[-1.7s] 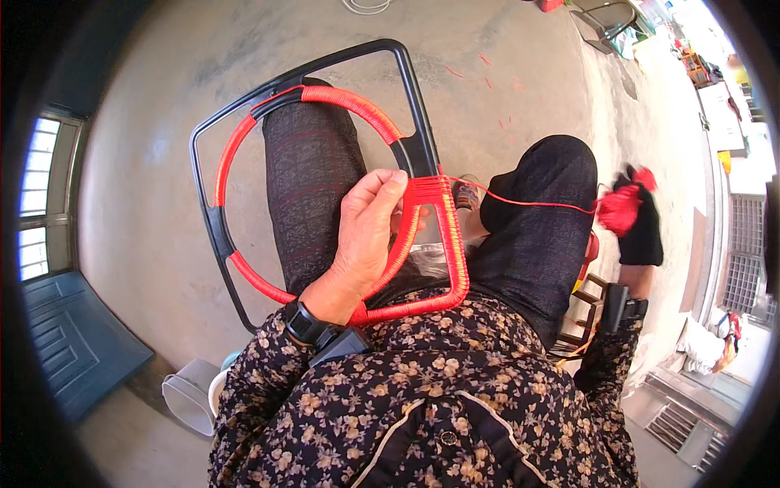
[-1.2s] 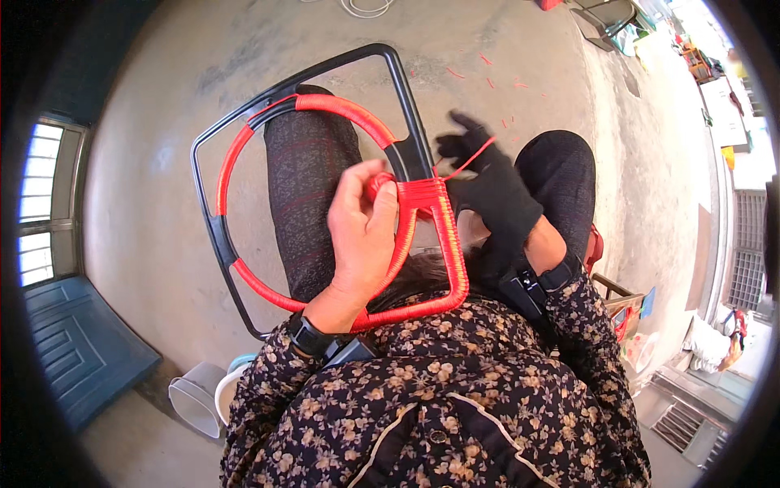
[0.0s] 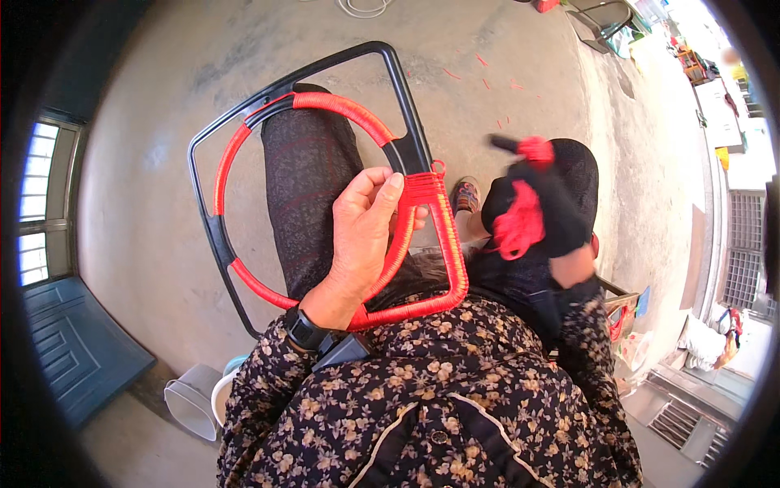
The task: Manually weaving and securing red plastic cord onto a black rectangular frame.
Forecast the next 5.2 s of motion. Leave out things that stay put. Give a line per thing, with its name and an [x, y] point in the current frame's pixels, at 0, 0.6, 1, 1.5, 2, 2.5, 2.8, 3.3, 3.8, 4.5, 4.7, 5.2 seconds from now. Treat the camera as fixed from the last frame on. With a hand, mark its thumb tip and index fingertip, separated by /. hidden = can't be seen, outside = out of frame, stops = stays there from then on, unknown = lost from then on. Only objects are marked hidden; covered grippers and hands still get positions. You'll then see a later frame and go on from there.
black rectangular frame with red-wrapped ring: [317, 203] [318, 201] [318, 207] [325, 212] [315, 202] [303, 205] [301, 208] stops
bundle of red plastic cord: [523, 207] [496, 190] [476, 207] [482, 226] [550, 210] [666, 404] [678, 379] [636, 285] [481, 154] [339, 174] [349, 170] [616, 177]
left hand: [396, 176]/[404, 178] [398, 182]/[406, 189] [399, 187]/[404, 198] [415, 204]/[416, 216] [410, 184]/[416, 192] [417, 191]/[422, 201] [423, 195]/[419, 202] [418, 200]/[418, 206] [349, 174]/[380, 170] [374, 184]/[384, 170] [384, 192]/[402, 188] [388, 188]/[396, 171]
right hand: [533, 175]/[518, 157] [498, 144]/[488, 153] [442, 187]/[444, 194] [450, 208]/[451, 214] [561, 254]/[563, 228] [597, 204]/[571, 182] [566, 187]/[540, 162] [553, 147]/[533, 125] [460, 131]/[453, 114] [423, 186]/[414, 164] [408, 198]/[398, 168] [631, 152]/[614, 148]

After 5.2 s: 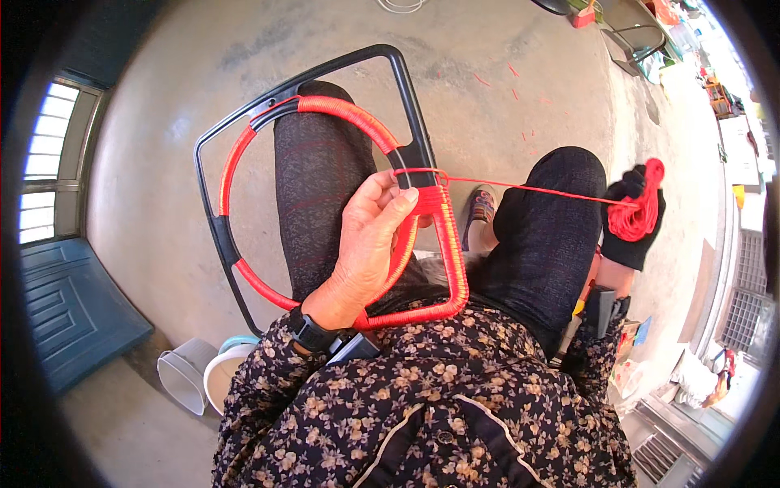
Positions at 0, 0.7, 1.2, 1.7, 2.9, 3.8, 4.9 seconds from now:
bundle of red plastic cord: [637, 204] [490, 193] [489, 194] [483, 207] [631, 226] [470, 154] [494, 184]
left hand: [410, 190]/[419, 172] [418, 194]/[419, 188] [422, 193]/[420, 191] [423, 193]/[423, 185] [412, 189]/[420, 199] [402, 189]/[378, 154] [412, 180]/[416, 178]
right hand: [656, 181]/[640, 174] [463, 199]/[463, 186] [463, 189]/[462, 181] [482, 210]/[474, 191] [643, 226]/[627, 213] [489, 159]/[482, 131] [467, 172]/[459, 169]

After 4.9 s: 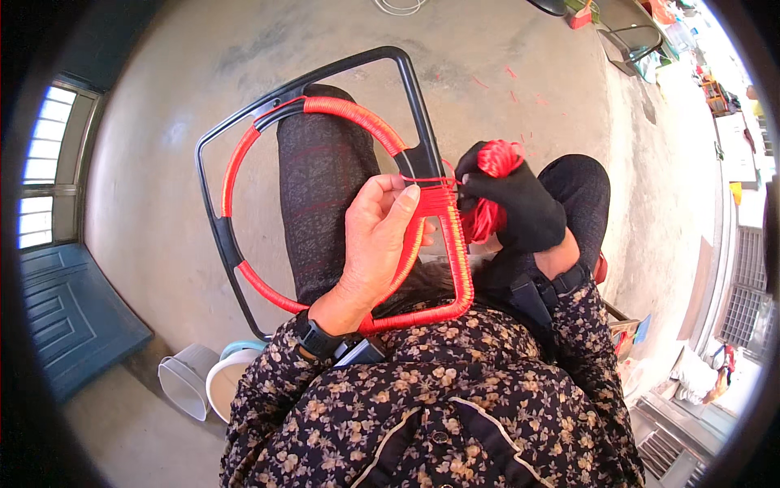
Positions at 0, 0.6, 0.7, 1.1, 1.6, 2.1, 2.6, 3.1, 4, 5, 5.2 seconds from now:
black rectangular frame with red-wrapped ring: [321, 207] [325, 207] [326, 207] [330, 209] [325, 209] [326, 206] [321, 208] [322, 207] [323, 207] [336, 205] [330, 205]
bundle of red plastic cord: [491, 189] [510, 193] [511, 190] [508, 191] [408, 140] [395, 159] [630, 201] [496, 197] [498, 192] [520, 237] [432, 236]
left hand: [412, 187]/[415, 185] [406, 187]/[414, 193] [410, 188]/[417, 195] [419, 194]/[422, 202] [384, 183]/[391, 158] [404, 185]/[420, 179] [409, 187]/[416, 174] [416, 185]/[418, 174] [418, 190]/[418, 189] [422, 191]/[428, 201] [412, 183]/[426, 189]
right hand: [465, 178]/[457, 176] [528, 151]/[509, 151] [531, 141]/[514, 146] [509, 150]/[500, 158] [446, 176]/[442, 145] [452, 178]/[445, 151] [581, 172]/[563, 156] [469, 188]/[464, 176] [475, 170]/[479, 173] [523, 253]/[516, 226] [442, 268]/[431, 227]

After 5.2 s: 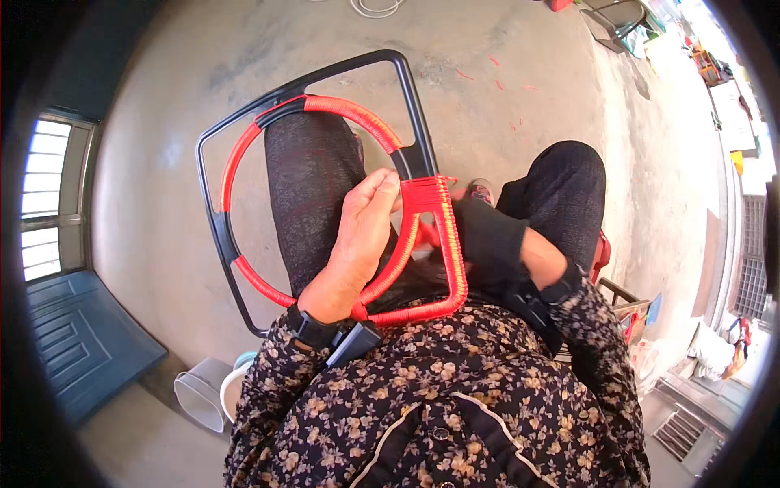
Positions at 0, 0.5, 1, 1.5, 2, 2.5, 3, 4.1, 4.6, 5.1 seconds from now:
bundle of red plastic cord: [427, 228] [384, 173] [481, 164] [589, 154] [473, 203] [516, 186] [643, 176] [485, 176] [487, 209] [516, 184]
left hand: [399, 176]/[414, 181] [379, 181]/[368, 155] [399, 174]/[406, 173] [402, 169]/[411, 175] [398, 170]/[409, 175] [398, 173]/[408, 181] [393, 169]/[405, 180] [410, 178]/[418, 188] [423, 202]/[426, 210] [414, 190]/[423, 196]
right hand: [439, 260]/[425, 219] [413, 182]/[415, 120] [502, 175]/[497, 147] [600, 153]/[591, 134] [462, 166]/[443, 176] [510, 163]/[506, 160] [645, 154]/[639, 141] [453, 160]/[456, 172] [457, 195]/[462, 208] [507, 151]/[501, 147]

